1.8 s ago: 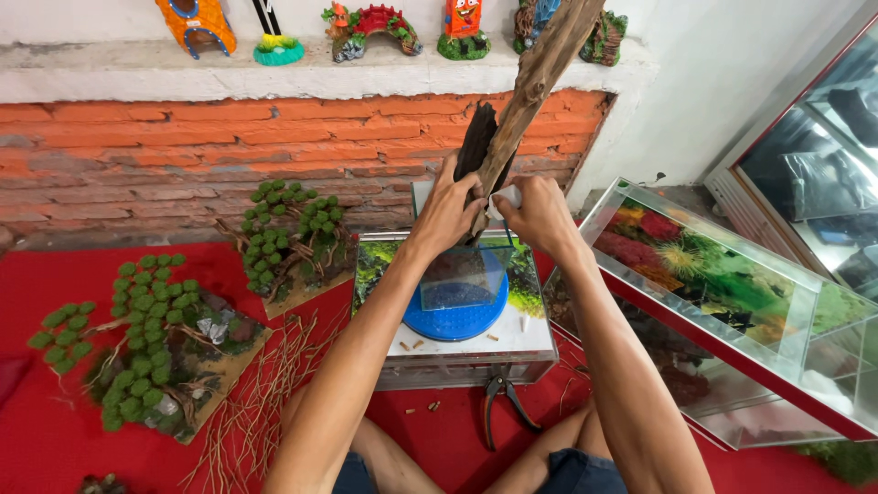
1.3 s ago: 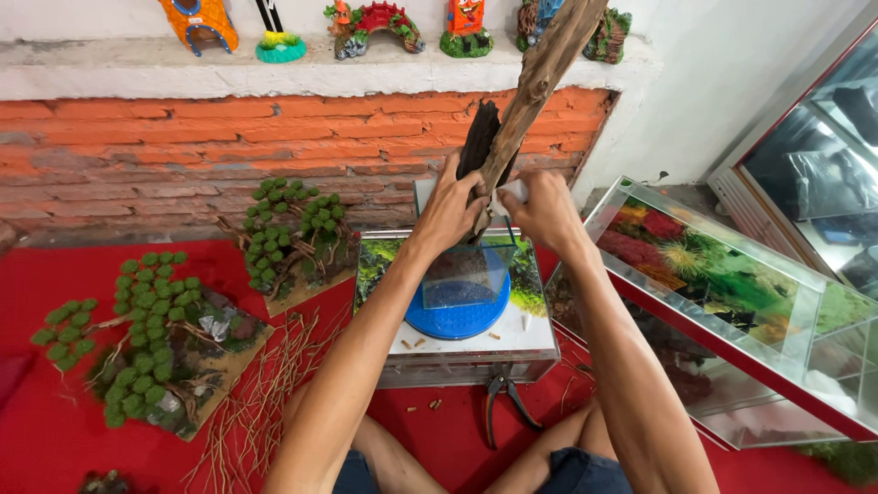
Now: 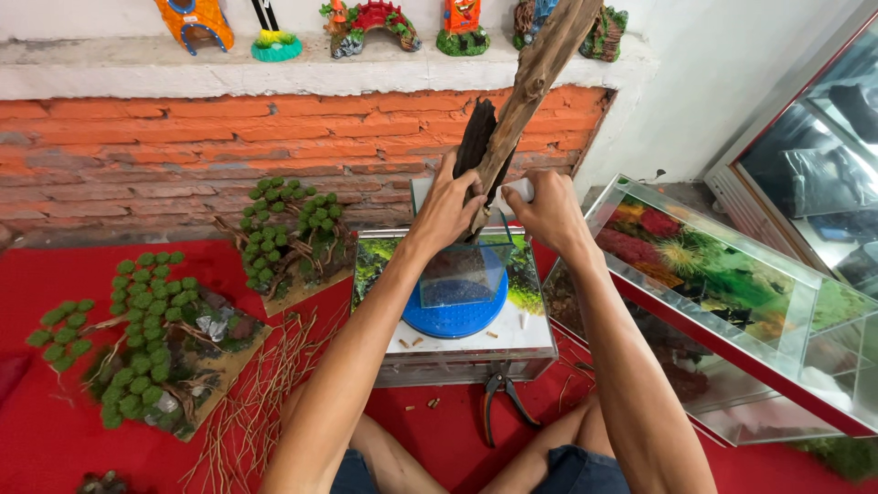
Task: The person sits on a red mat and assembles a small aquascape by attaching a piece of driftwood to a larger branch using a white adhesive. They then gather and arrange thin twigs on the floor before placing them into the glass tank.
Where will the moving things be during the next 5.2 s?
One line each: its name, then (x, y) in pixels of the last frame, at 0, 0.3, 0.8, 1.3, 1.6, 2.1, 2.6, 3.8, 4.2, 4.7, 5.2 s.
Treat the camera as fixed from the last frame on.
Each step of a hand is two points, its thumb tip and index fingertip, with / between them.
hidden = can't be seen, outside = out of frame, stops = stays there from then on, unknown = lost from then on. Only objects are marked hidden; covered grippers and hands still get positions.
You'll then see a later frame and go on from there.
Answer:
small white glue bottle: (516, 193) (518, 198) (534, 276) (515, 304) stops
long light brown driftwood branch: (530, 91) (531, 89) (497, 149) (494, 153) (501, 140) (505, 137) stops
left hand: (490, 200)/(481, 200) (491, 198)/(481, 200) (487, 190)/(477, 192) (466, 196)/(455, 179) (469, 202)/(452, 159) (472, 211)/(460, 172) (462, 197)/(462, 196) (488, 214)/(466, 151) (461, 212)/(458, 156) (485, 216)/(465, 161) (459, 214)/(463, 179)
right hand: (511, 200)/(520, 211) (512, 199)/(518, 208) (526, 286)/(539, 272) (507, 321)/(517, 297) (544, 207)/(544, 214) (506, 127)/(523, 114) (507, 129)/(522, 119) (509, 135)/(526, 123) (513, 133)/(530, 119) (501, 125)/(525, 113) (504, 122)/(525, 110)

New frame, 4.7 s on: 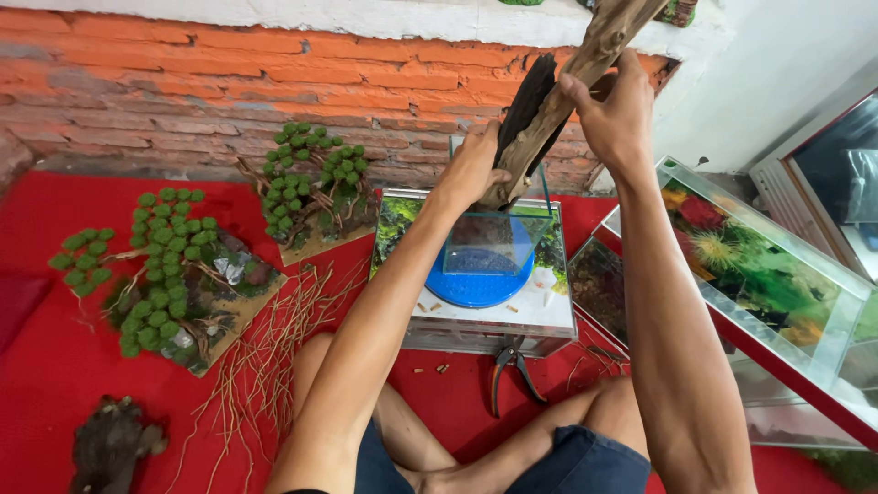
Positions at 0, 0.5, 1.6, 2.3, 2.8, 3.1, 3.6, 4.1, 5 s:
small white glue bottle: (543, 279) (543, 279) (543, 279) (543, 279) (543, 279) (543, 279) (542, 266) (544, 258) (571, 179)
long light brown driftwood branch: (564, 93) (565, 95) (564, 99) (564, 101) (561, 100) (560, 101) (565, 97) (551, 112) (590, 64)
left hand: (526, 183)/(512, 120) (497, 178)/(506, 140) (502, 150)/(505, 138) (540, 206)/(508, 112) (514, 200)/(504, 127) (525, 198)/(505, 123) (523, 199)/(505, 119) (520, 196)/(499, 124) (516, 193)/(500, 124)
right hand: (562, 81)/(591, 70) (566, 78)/(592, 66) (572, 77)/(605, 67) (503, 178)/(529, 156) (506, 182)/(526, 171) (554, 297)/(561, 268) (532, 292)/(543, 275) (534, 263)/(546, 269) (554, 190)/(568, 178)

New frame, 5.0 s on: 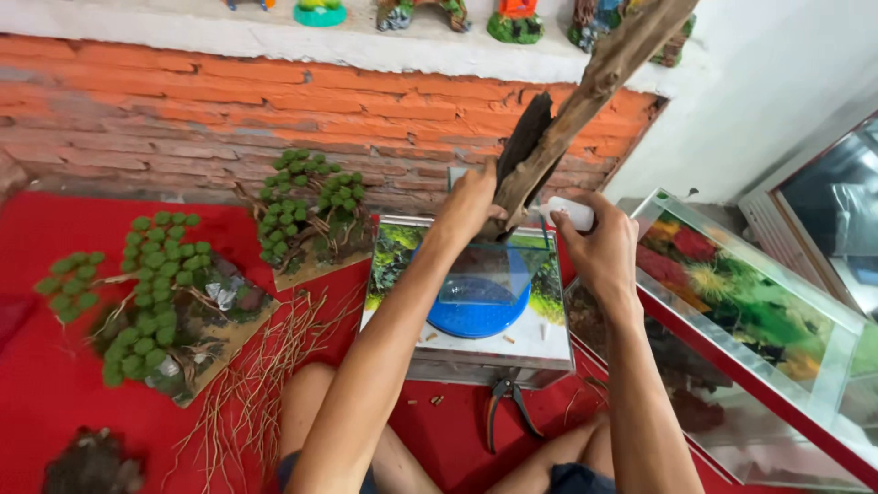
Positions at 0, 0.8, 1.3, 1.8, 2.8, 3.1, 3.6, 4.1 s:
small white glue bottle: (569, 213) (547, 198) (546, 199) (575, 202) (561, 219) (559, 218) (558, 220) (566, 231)
long light brown driftwood branch: (586, 102) (598, 89) (596, 88) (597, 90) (597, 89) (595, 89) (595, 89) (587, 102)
left hand: (514, 223)/(499, 156) (526, 229)/(501, 160) (536, 220)/(495, 163) (533, 226)/(498, 160) (526, 235)/(503, 160) (526, 229)/(496, 161) (536, 225)/(492, 167) (527, 232)/(504, 157)
right hand: (552, 221)/(565, 210) (541, 213)/(554, 209) (537, 213)/(551, 213) (567, 211)/(582, 213) (557, 220)/(569, 213) (557, 220)/(568, 214) (557, 222)/(568, 216) (561, 236)/(577, 226)

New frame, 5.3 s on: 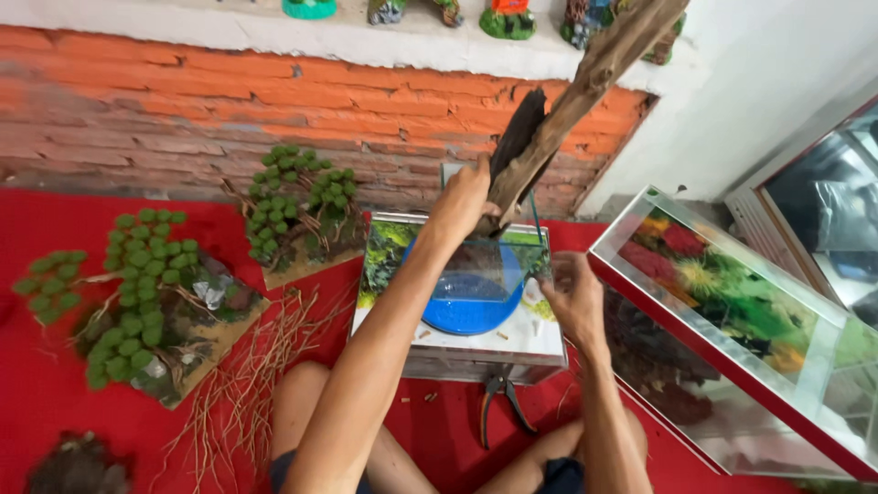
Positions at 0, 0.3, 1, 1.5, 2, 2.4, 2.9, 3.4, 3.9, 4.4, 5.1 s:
long light brown driftwood branch: (583, 96) (602, 78) (601, 78) (599, 76) (600, 78) (598, 85) (582, 104) (497, 209) stops
small tan cigarette butt: (425, 332) (425, 332) (425, 332) (425, 332) (425, 332) (425, 332) (425, 332) (425, 332) (431, 334) (438, 336) (446, 337)
left hand: (509, 224)/(493, 157) (508, 225)/(492, 164) (510, 226)/(493, 165) (512, 226)/(495, 165) (509, 226)/(492, 164) (500, 230)/(492, 173) (494, 224)/(490, 174) (467, 223)/(454, 207) (432, 349)/(427, 341) (440, 341)/(440, 340) (445, 340)/(449, 344)
right hand: (540, 287)/(556, 263) (556, 197)/(566, 183) (533, 178)/(541, 178) (535, 178)/(541, 179) (533, 179)/(540, 181) (530, 179)/(538, 181) (541, 183)/(551, 182) (550, 249)/(541, 271) (454, 355)/(448, 346) (445, 349)/(438, 346) (449, 342)/(447, 345)

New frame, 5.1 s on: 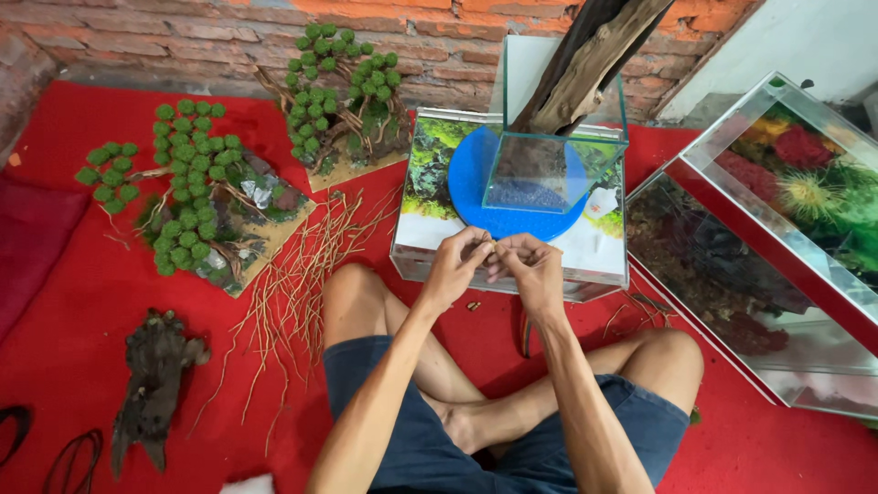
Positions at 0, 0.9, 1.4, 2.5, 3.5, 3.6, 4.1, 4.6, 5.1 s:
long light brown driftwood branch: (595, 65) (595, 65) (595, 65) outside outside outside outside outside outside
small tan cigarette butt: (494, 247) (497, 247) (522, 219) hidden hidden hidden hidden hidden hidden
left hand: (492, 250)/(497, 254) (496, 246)/(496, 249) (517, 222)/(518, 220) (577, 70)/outside (575, 71)/(576, 21) (578, 68)/(577, 22) (573, 70)/(573, 25) stops
right hand: (497, 253)/(495, 255) (496, 258)/(493, 260) (531, 231)/(531, 224) (590, 58)/(588, 58) (594, 56)/(590, 44) (604, 53)/(597, 36) (602, 77)/(606, 74) (608, 68)/(605, 68) (624, 97)/(608, 73)

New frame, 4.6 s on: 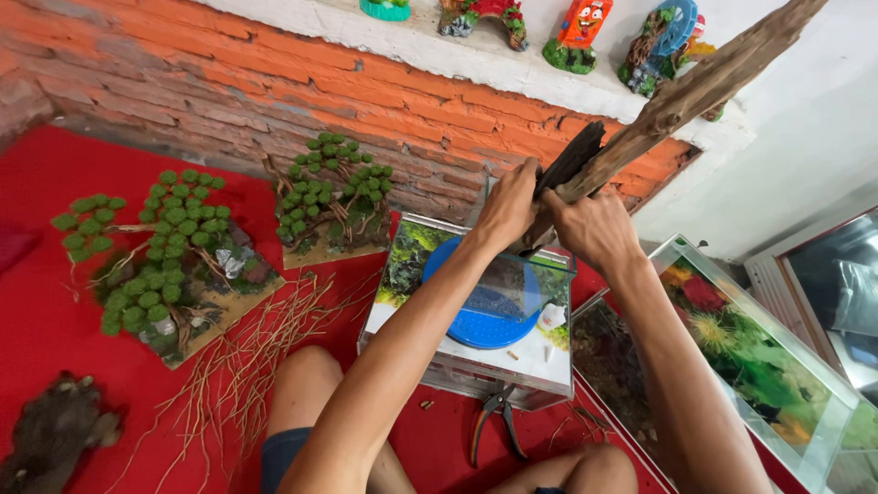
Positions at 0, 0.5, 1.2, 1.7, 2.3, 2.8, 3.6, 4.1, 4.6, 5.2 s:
small white glue bottle: (551, 317) (551, 317) (558, 317) (582, 313) (582, 207) (572, 201) (570, 198) (580, 203) (567, 197) (579, 186)
long light brown driftwood branch: (660, 118) (660, 119) (607, 183) (616, 186) (655, 119) stops
left hand: (537, 209)/(542, 182) (537, 209)/(542, 181) (545, 214)/(545, 182) (540, 215)/(540, 176) (530, 215)/(542, 180) (519, 218)/(537, 188) (542, 209)/(538, 194) (538, 217)/(537, 194) (539, 210)/(535, 190) (539, 204)/(535, 190)
right hand: (561, 216)/(559, 215) (573, 239)/(563, 220) (549, 332)/(570, 321) (569, 323)/(579, 331) (570, 213)/(591, 214) (567, 210)/(582, 210) (566, 203)/(580, 211) (578, 210)/(589, 219) (561, 203)/(579, 206) (571, 191)/(590, 197)

